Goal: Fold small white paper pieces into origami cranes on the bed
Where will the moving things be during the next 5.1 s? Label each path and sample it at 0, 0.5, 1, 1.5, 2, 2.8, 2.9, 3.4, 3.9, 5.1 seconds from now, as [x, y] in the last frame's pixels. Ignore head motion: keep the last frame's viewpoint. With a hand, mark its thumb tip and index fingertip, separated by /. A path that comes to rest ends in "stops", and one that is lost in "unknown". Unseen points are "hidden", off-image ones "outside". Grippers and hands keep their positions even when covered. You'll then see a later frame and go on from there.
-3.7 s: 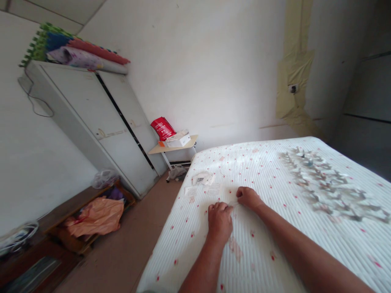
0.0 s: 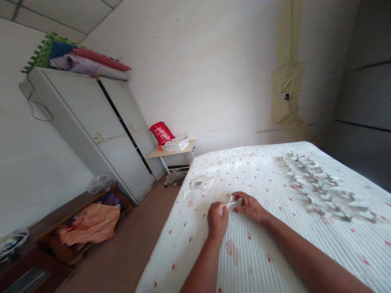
left hand: [225, 208]/[228, 208] [229, 209]/[232, 213] [230, 210]/[230, 219] [231, 213]/[233, 218] [231, 213]/[233, 214] [230, 213]/[231, 212] [230, 213]/[231, 212] [230, 214]/[231, 213] [231, 213]/[232, 216] [229, 208]/[229, 216]
right hand: [237, 209]/[233, 197] [233, 202]/[235, 206] [232, 202]/[235, 208] [234, 200]/[235, 206] [232, 202]/[234, 206] [234, 210]/[234, 210] [234, 210]/[234, 211] [233, 210]/[234, 207] [234, 210]/[234, 201] [234, 209]/[231, 203]

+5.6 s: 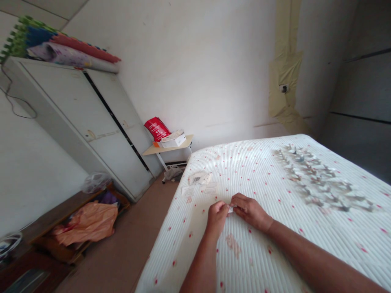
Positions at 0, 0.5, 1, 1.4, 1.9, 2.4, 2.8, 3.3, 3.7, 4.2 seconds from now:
left hand: [228, 206]/[231, 211] [224, 218]/[229, 214] [226, 218]/[230, 215] [225, 218]/[231, 218] [225, 218]/[230, 220] [223, 219]/[227, 220] [223, 218]/[227, 219] [223, 216]/[225, 215] stops
right hand: [235, 207]/[230, 208] [235, 210]/[236, 216] [234, 211]/[235, 217] [236, 214]/[234, 218] [234, 215]/[232, 219] [235, 213]/[233, 218] [235, 210]/[233, 213] [236, 212]/[232, 212] stops

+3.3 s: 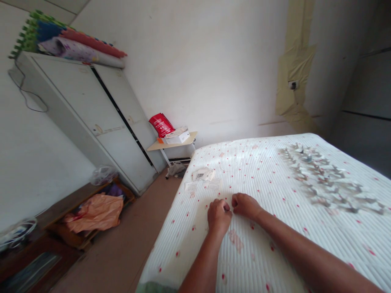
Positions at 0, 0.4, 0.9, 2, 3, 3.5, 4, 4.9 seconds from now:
left hand: [226, 212]/[228, 211] [226, 212]/[228, 211] [226, 213]/[229, 211] [235, 217]/[232, 214] [232, 221]/[235, 214] [226, 218]/[232, 214] [225, 217]/[231, 215] [224, 221]/[230, 216]
right hand: [239, 209]/[235, 208] [239, 209]/[235, 208] [240, 209]/[234, 206] [237, 202]/[227, 201] [240, 206]/[229, 207] [237, 212]/[230, 215] [234, 212]/[233, 216] [231, 207]/[232, 211]

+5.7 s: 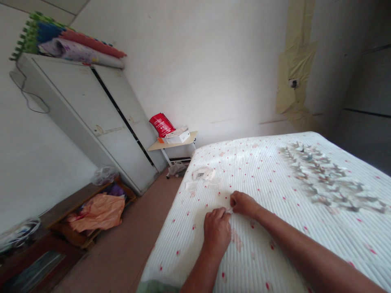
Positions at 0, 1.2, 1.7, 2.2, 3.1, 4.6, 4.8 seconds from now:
left hand: [226, 222]/[232, 217] [229, 219]/[233, 220] [229, 211]/[232, 215] [224, 209]/[229, 208] [224, 208]/[227, 204] [226, 215]/[229, 214] [226, 215]/[228, 215]

